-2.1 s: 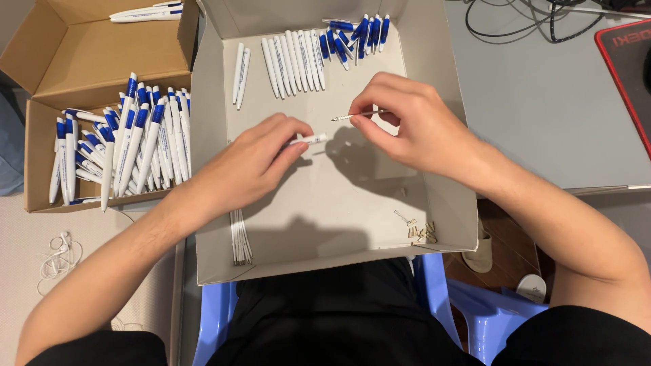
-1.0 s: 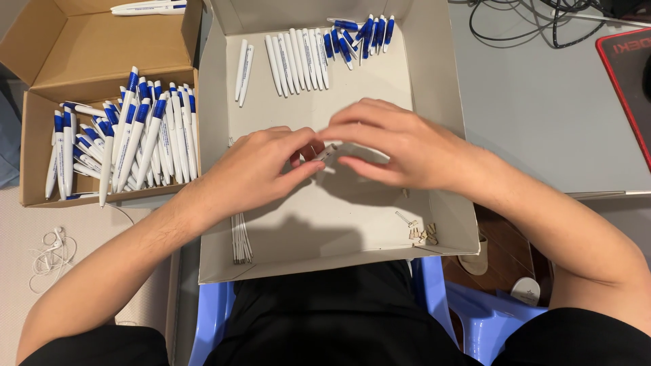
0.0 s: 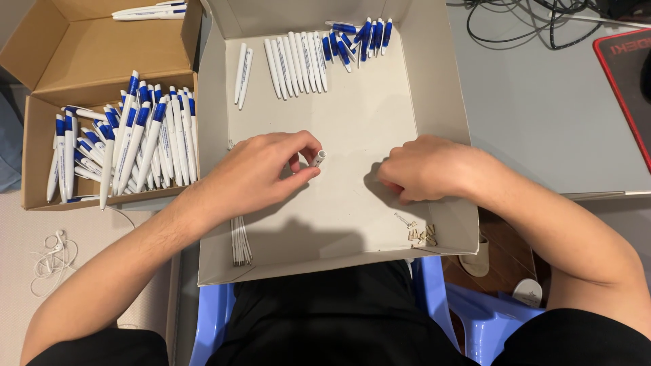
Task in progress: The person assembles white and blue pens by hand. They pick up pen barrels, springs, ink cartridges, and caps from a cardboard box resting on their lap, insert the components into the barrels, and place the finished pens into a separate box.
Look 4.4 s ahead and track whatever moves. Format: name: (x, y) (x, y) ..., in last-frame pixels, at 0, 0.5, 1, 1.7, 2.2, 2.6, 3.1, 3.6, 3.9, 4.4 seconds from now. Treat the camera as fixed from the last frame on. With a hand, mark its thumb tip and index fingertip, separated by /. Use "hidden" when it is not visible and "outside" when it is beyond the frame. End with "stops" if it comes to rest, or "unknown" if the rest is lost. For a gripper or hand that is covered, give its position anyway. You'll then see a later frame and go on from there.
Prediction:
small pen click insert: hidden hidden hidden (338, 149) (335, 155) (331, 152) (324, 153) (328, 156) (329, 156) (328, 147)
blue pen cap with white clip: (344, 56) (344, 56) (344, 56) (344, 56) (344, 56) (344, 56) (344, 56) (342, 50) (350, 41) (347, 74)
left hand: (309, 171)/(312, 162) (308, 172)/(311, 165) (318, 169)/(316, 157) (323, 170)/(321, 159) (325, 172)/(326, 160) (325, 172)/(316, 166) (322, 171)/(321, 159) (325, 174)/(325, 161) (324, 175)/(326, 162) (324, 169)/(325, 156)
right hand: (406, 199)/(410, 189) (392, 181)/(390, 181) (352, 129)/(344, 127) (347, 150)/(341, 148) (345, 155)/(336, 154) (339, 158)/(326, 151) (374, 44)/(362, 53) (340, 59)/(358, 49) (349, 53)/(380, 52) (350, 98)/(349, 93)

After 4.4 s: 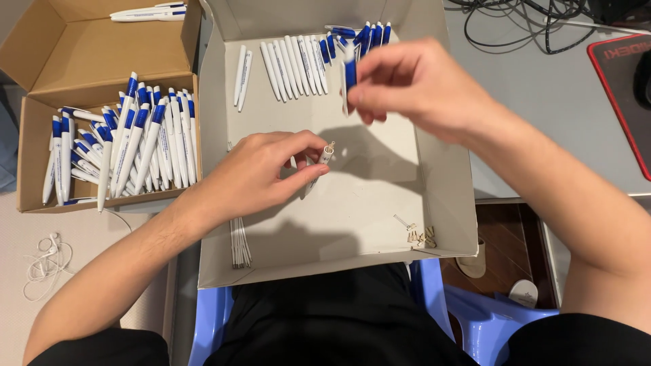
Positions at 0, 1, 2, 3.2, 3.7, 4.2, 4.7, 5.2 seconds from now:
white pen barrel: (320, 163) (314, 155) (304, 154) (306, 156) (309, 152) (305, 170) (311, 153) (307, 160)
blue pen cap with white clip: (350, 77) (352, 123) (346, 146) (343, 142) (341, 142) (343, 151) (343, 146) (341, 153)
left hand: (324, 171)/(325, 158) (318, 160)/(323, 149) (318, 160)/(324, 148) (327, 169)/(333, 146) (311, 145)/(324, 151) (325, 175)/(329, 159) (314, 150)/(329, 152) (323, 168)/(329, 157)
right hand: (350, 101)/(349, 96) (347, 137)/(337, 128) (341, 163)/(338, 153) (347, 144)/(350, 150) (346, 149)/(337, 139) (343, 154)/(352, 158) (346, 156)/(336, 143) (346, 151)/(370, 173)

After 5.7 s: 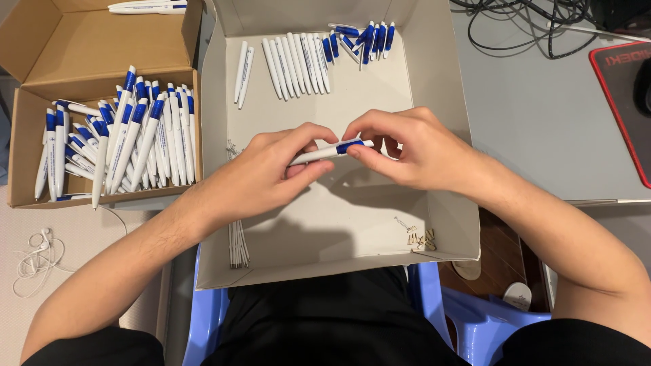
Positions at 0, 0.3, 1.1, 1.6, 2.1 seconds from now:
left hand: (328, 167)/(337, 145) (328, 172)/(330, 157) (327, 172)/(333, 159) (320, 157)/(339, 153) (328, 169)/(336, 160)
right hand: (353, 152)/(347, 144) (350, 149)/(377, 172) (349, 154)/(360, 168) (349, 162)/(341, 147) (349, 158)/(358, 165)

